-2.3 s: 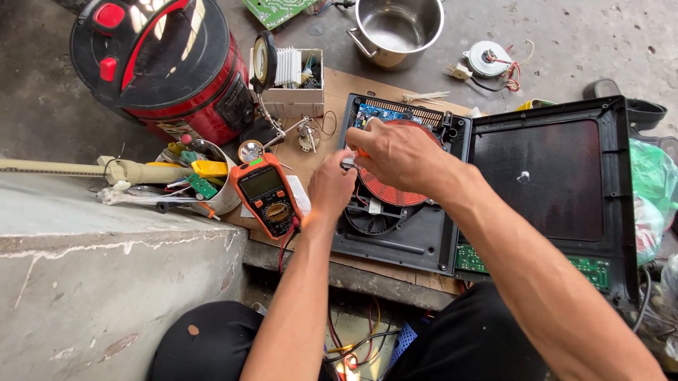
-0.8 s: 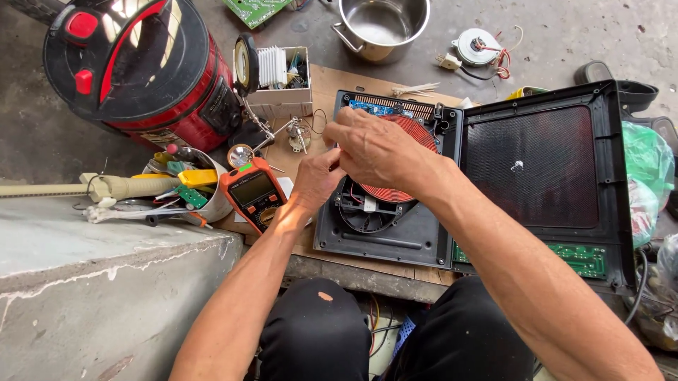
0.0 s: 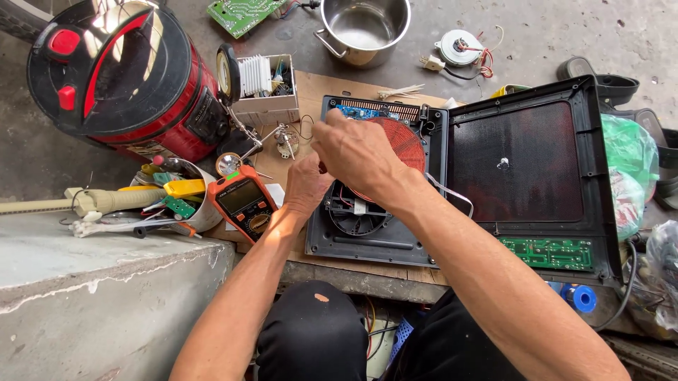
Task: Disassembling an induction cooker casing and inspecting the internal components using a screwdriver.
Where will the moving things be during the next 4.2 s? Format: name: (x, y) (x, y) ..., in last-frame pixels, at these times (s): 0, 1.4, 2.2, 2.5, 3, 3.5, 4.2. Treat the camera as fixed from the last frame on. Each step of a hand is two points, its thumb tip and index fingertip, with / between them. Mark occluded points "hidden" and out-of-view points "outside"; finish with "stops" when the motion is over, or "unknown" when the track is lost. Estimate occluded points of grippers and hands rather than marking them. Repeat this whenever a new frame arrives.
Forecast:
orange-handled screwdriver: (323, 161) (461, 195) (461, 193) (458, 193) (442, 195) (417, 180) (432, 166)
left hand: (338, 165)/(328, 171) (393, 222)/(391, 218) (379, 231)/(377, 220) (376, 235)/(372, 225) (375, 225)/(370, 214) (426, 200)/(420, 189) (438, 186)/(422, 177)
right hand: (318, 137)/(320, 139) (470, 194)/(474, 184) (468, 195)/(471, 183) (466, 196)/(469, 184) (453, 202)/(443, 195) (439, 175)/(427, 170) (432, 163)/(448, 164)

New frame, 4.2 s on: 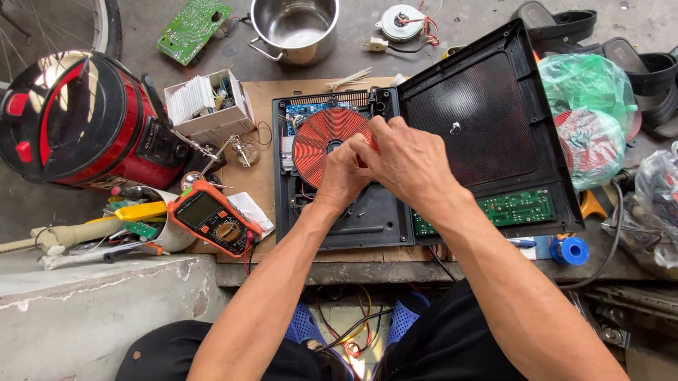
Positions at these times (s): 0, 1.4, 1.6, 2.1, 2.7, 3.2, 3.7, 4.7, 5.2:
orange-handled screwdriver: (371, 148) (377, 156) (380, 161) (380, 155) (428, 129) (432, 131) (432, 132) (436, 132) (431, 135)
small metal screw: hidden hidden hidden hidden hidden hidden (373, 173) (378, 194) (382, 199)
left hand: (387, 167)/(369, 161) (372, 185)/(369, 176) (371, 185)/(369, 178) (370, 183)/(366, 176) (371, 186)/(372, 172) (373, 187)/(373, 170) (378, 176)/(373, 173) (388, 198)/(380, 189) (370, 197)/(369, 177)
right hand: (362, 146)/(380, 143) (390, 157)/(381, 146) (383, 140)/(385, 143) (387, 147)/(386, 147) (437, 125)/(433, 116) (441, 127)/(437, 118) (439, 126)/(436, 117) (448, 123)/(444, 116) (440, 123)/(442, 118)

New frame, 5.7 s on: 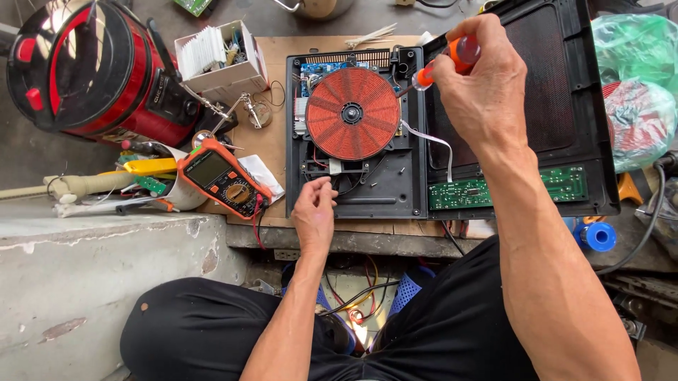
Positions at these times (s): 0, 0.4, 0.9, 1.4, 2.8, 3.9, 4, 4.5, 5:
orange-handled screwdriver: (428, 76) (385, 49) (375, 36) (374, 41) (367, 43) (353, 37) (355, 35) (362, 29) (359, 35)
left hand: (326, 187)/(329, 182) (337, 197)/(339, 193) (341, 202)/(341, 199) (341, 205)/(342, 200) (341, 205)/(341, 201) (371, 57)/(368, 56) (376, 45)/(363, 45) (374, 59)/(371, 52) (371, 61)/(366, 56)
right hand: (443, 60)/(452, 37) (384, 28)/(398, 9) (372, 20)/(387, 3) (373, 23)/(387, 5) (369, 29)/(377, 8) (341, 25)/(358, 23) (344, 7)/(378, 11) (340, 8)/(369, 5) (347, 6)/outside

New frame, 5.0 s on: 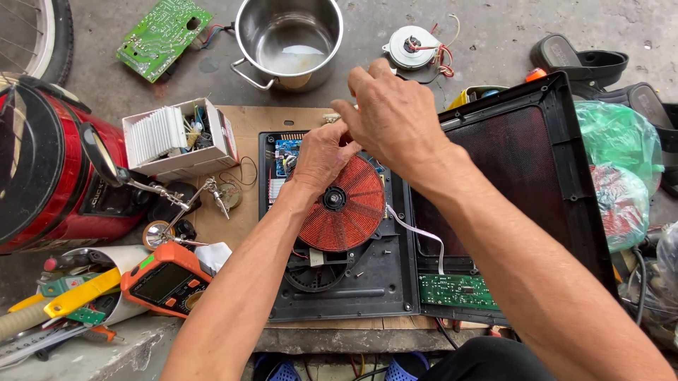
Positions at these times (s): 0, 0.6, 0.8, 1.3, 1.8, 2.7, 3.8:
orange-handled screwdriver: (351, 123) (433, 125) (473, 141) (490, 139) (506, 140) (514, 138) (534, 144)
left hand: (362, 142)/(357, 138) (353, 146)/(348, 148) (355, 142)/(347, 141) (357, 128)/(348, 129) (351, 139)/(342, 134) (345, 134)/(330, 143) (379, 230)/(393, 227)
right hand: (340, 101)/(364, 94) (464, 135)/(458, 123) (504, 158)/(513, 149) (510, 154)/(522, 143) (525, 155)/(537, 145) (529, 154)/(540, 142) (567, 159)/(579, 145)

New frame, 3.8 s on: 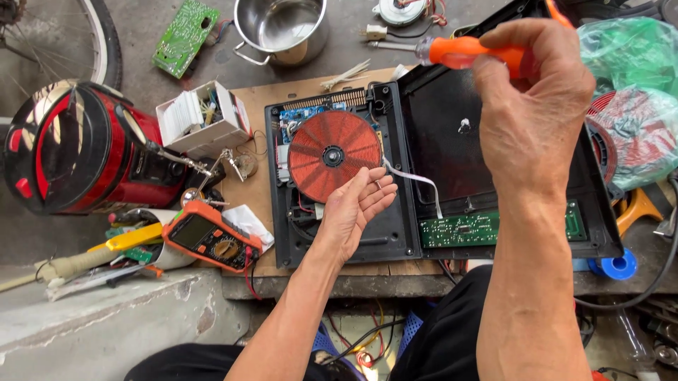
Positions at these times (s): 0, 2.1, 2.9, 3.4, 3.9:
orange-handled screwdriver: (450, 51) (430, 66) (401, 172) (403, 227) (387, 231)
right hand: (485, 59)/(487, 41) (467, 69)/(462, 49) (427, 109)/(427, 104) (406, 162)/(416, 155) (376, 181)/(389, 170)

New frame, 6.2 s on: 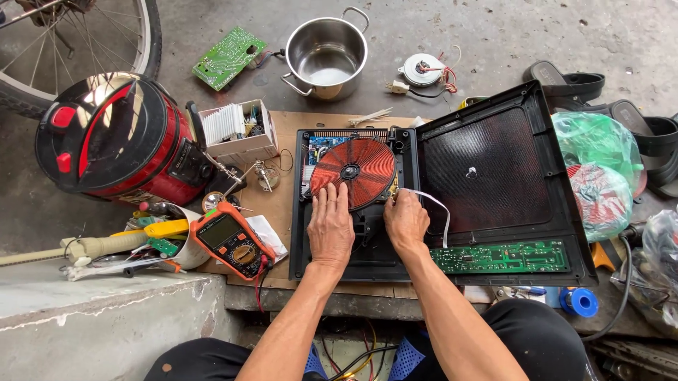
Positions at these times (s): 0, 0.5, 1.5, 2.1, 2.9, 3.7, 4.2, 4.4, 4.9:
orange-handled screwdriver: hidden hidden hidden (395, 286) (333, 259) stops
round copper induction coil: (351, 173) (352, 169) (349, 159) (330, 132) (316, 122) (312, 120) stops
left hand: (345, 211)/(342, 181) (349, 209)/(344, 180) (343, 197)/(343, 171) (312, 152)/(314, 138) (299, 146)/(303, 135) (298, 143)/(301, 134) (297, 143)/(301, 133) (297, 142)/(300, 133) (292, 137)/(295, 133)
right hand: (391, 201)/(395, 204) (395, 201)/(395, 202) (389, 195)/(395, 197) (352, 290)/(347, 283) (322, 229)/(332, 203) (324, 215)/(342, 185) (325, 216)/(343, 186) (324, 215)/(342, 187) (313, 222)/(293, 195)

